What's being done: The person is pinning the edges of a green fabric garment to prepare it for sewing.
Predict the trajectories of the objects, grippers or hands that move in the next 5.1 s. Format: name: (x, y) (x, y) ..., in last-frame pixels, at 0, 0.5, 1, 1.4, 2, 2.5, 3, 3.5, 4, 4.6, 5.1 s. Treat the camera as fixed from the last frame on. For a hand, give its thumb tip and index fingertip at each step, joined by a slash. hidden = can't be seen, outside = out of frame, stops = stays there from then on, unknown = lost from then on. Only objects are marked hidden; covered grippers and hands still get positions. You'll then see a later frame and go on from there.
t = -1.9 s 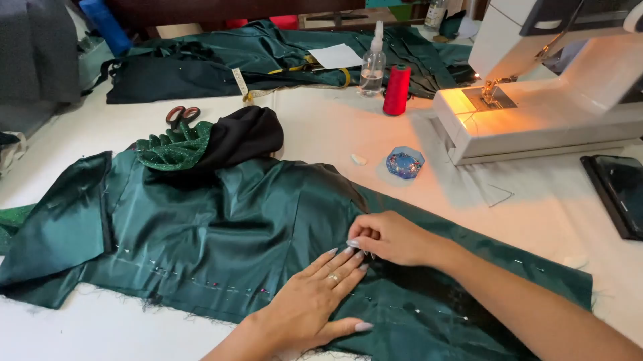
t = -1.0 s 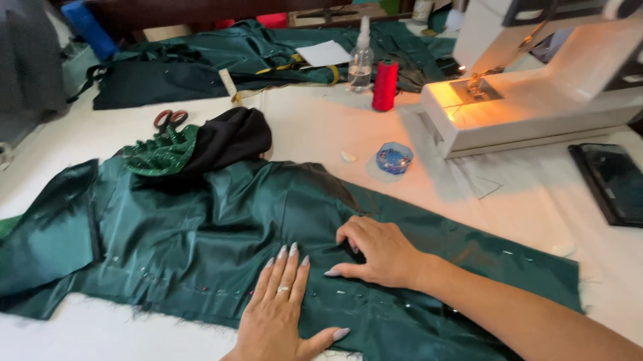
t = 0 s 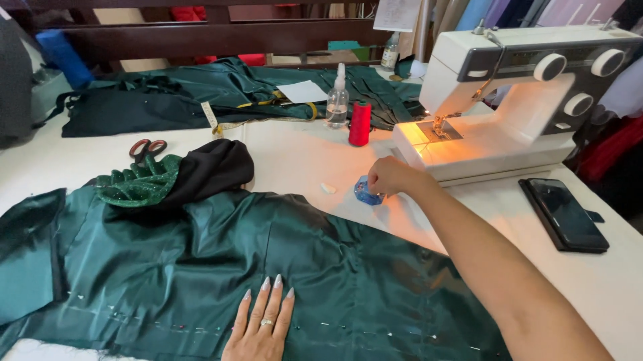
sewing pin: hidden (377, 182) (381, 178) (338, 201) (233, 309) (255, 295) (263, 319) (270, 310) (269, 313) (271, 306) (271, 308)
left hand: (286, 316)/(291, 290) (287, 332)/(239, 254) (230, 294)/(185, 242) (223, 289)/(215, 259) (246, 315)/(249, 323) (235, 331)/(236, 308) outside outside (142, 340)/outside (213, 323)/(218, 310) (239, 313)/(245, 309)
right hand: (372, 189)/(372, 194) (377, 182)/(377, 188) (383, 183)/(380, 177) (349, 196)/(341, 199) (244, 304)/(235, 307) (263, 294)/(261, 295) (267, 317)/(268, 320) (275, 300)/(275, 304) (274, 303)/(274, 306) (276, 295)/(274, 297) (274, 303)/(272, 304)

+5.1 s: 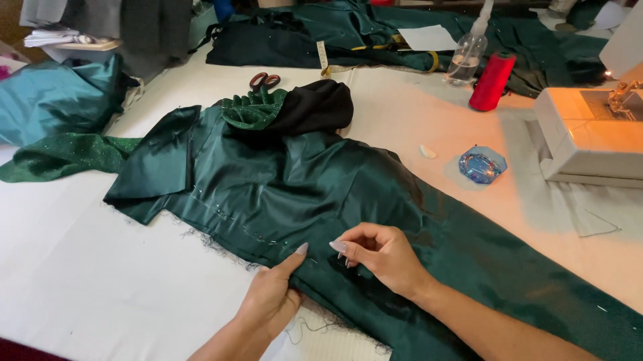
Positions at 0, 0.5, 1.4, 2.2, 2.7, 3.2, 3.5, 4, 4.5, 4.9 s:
green satin garment: (323, 203) (318, 201) (314, 206) (312, 206) (308, 206) (318, 199) (313, 198) (305, 199) (303, 202) (304, 210)
sewing pin: (334, 250) (322, 256) (323, 264) (316, 256) hidden hidden hidden hidden hidden hidden
sewing pin: hidden hidden hidden hidden hidden hidden hidden hidden (479, 151) (479, 126)
left hand: (304, 243)/(310, 242) (300, 242)/(309, 246) (300, 240)/(306, 247) (295, 237)/(303, 247) (303, 246)/(305, 246) (268, 227)/(272, 220) (258, 223)/(270, 225) (253, 224)/(268, 217) (253, 226)/(269, 220) (257, 228)/(268, 221)
right hand: (337, 246)/(336, 247) (329, 256)/(331, 256) (328, 263)/(332, 265) (323, 258)/(327, 262) (321, 259)/(327, 261) (451, 138)/(448, 139) (479, 140)/(481, 150) (471, 147)/(478, 150) (477, 153)/(491, 147) (484, 123)/(479, 118)

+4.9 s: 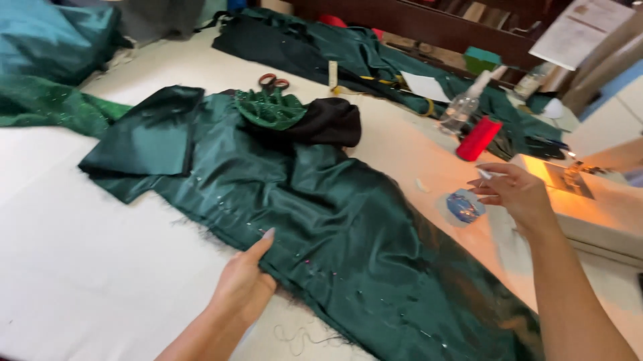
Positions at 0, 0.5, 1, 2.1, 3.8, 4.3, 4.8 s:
green satin garment: (332, 221) (329, 210) (329, 211) (329, 213) (322, 221) (312, 225) (317, 224)
sewing pin: (479, 174) (307, 249) (304, 249) (303, 258) hidden hidden hidden
left hand: (273, 230)/(281, 225) (275, 227)/(280, 228) (269, 227)/(278, 227) (272, 226)/(283, 226) (236, 232)/(255, 240) (190, 232)/(201, 208) (216, 252)/(222, 221)
right hand: (485, 173)/(479, 168) (314, 245)/(314, 243) (311, 245)/(308, 245) (308, 259)/(310, 258) (457, 188)/(454, 191) (474, 213)/(466, 211) (478, 196)/(480, 197)

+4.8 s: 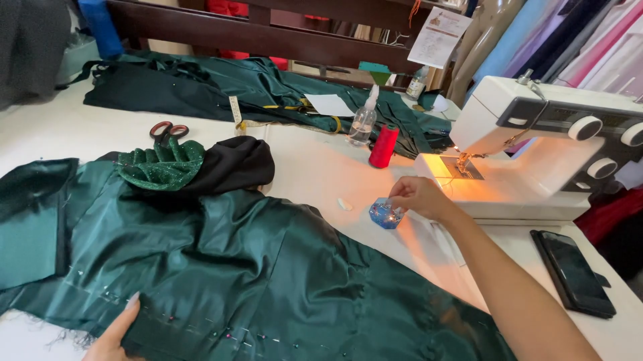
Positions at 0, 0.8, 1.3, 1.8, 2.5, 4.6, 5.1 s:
green satin garment: (251, 266) (233, 275) (229, 272) (227, 271) (227, 267) hidden hidden
sewing pin: (390, 205) (207, 264) (187, 309) (174, 324) (189, 324) hidden hidden
left hand: (135, 339)/(137, 299) (125, 297)/(155, 286) (123, 299)/(142, 283) (122, 299)/(143, 284) (123, 297)/(155, 291) unknown
right hand: (389, 201)/(392, 201) (220, 266)/(213, 261) (193, 309)/(193, 310) (186, 327)/(181, 322) (191, 324)/(202, 314) (394, 207)/(391, 205) (397, 205)/(387, 202)

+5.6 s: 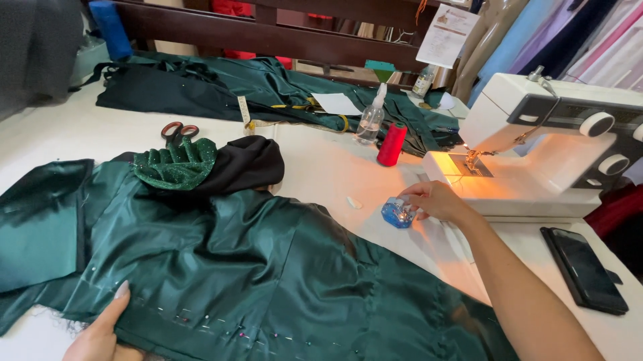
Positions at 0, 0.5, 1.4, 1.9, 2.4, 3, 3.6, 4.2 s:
green satin garment: hidden (259, 274) (236, 265) (231, 264) (229, 263) (234, 261) (233, 259) (257, 269)
sewing pin: (401, 199) (403, 201) (166, 307) (168, 299) (167, 301) (164, 308) (159, 302) hidden
right hand: (406, 197)/(399, 198) (409, 202)/(405, 203) (173, 300)/(174, 298) (177, 302)/(179, 300) (171, 309)/(173, 302) (167, 308)/(187, 292) (160, 301)/(190, 282) (434, 266)/(455, 268)

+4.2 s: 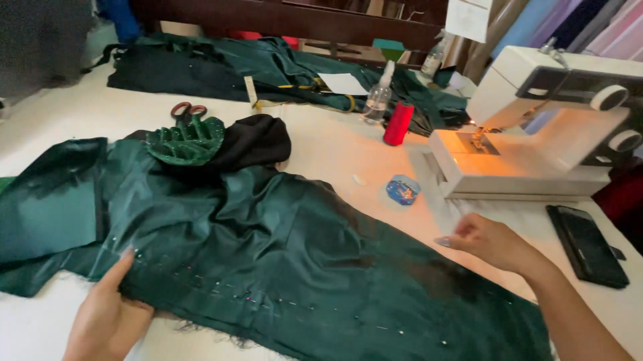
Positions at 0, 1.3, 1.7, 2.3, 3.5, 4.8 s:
green satin garment: (266, 241) hidden hidden (322, 256) (303, 251) (293, 242)
sewing pin: hidden hidden (410, 183) (412, 180) (247, 232) (203, 281)
right hand: (438, 238)/(459, 242) (410, 186)/(408, 184) (410, 182)/(409, 183) (413, 181)/(414, 178) (261, 217)/(265, 216) (209, 282)/(222, 282)

